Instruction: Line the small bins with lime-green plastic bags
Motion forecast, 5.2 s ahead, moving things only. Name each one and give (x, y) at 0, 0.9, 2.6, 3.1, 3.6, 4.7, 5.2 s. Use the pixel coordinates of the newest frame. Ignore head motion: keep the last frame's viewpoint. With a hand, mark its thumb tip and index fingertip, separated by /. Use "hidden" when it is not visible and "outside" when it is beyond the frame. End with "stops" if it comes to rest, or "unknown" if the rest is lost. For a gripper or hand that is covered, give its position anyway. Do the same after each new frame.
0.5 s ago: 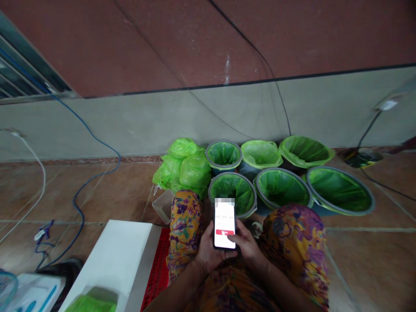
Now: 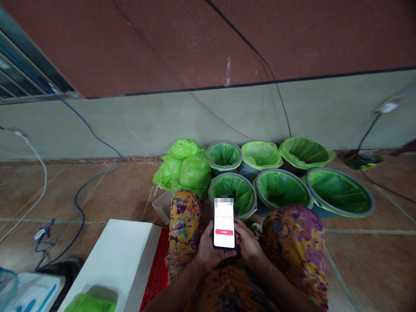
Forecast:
black smartphone with lit screen: (224, 224) (223, 224) (222, 223) (222, 223) (222, 223) (217, 227) (214, 228)
left hand: (215, 222)/(234, 227) (213, 221)/(232, 226) (212, 222)/(229, 224) (213, 222)/(229, 225) (213, 222)/(229, 225) (210, 222)/(229, 233) (206, 222)/(228, 234)

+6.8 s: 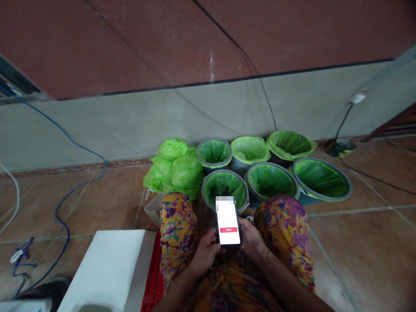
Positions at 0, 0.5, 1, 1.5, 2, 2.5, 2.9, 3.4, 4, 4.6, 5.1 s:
right hand: (235, 220)/(231, 220) (235, 221)/(229, 220) (237, 223)/(233, 223) (236, 224)/(233, 224) (235, 222)/(231, 224) (236, 223)/(231, 223) (235, 219)/(228, 221) (234, 222)/(228, 220) (230, 224)/(225, 218) (228, 230)/(224, 217) (233, 223)/(227, 219)

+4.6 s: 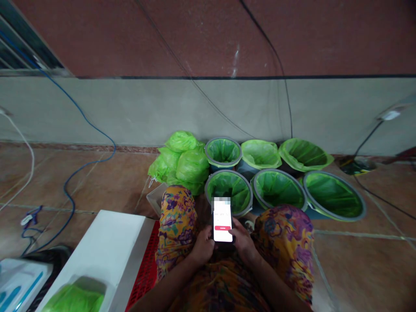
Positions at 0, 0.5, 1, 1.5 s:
right hand: (228, 230)/(225, 217) (234, 225)/(228, 219) (237, 224)/(231, 221) (238, 222)/(231, 220)

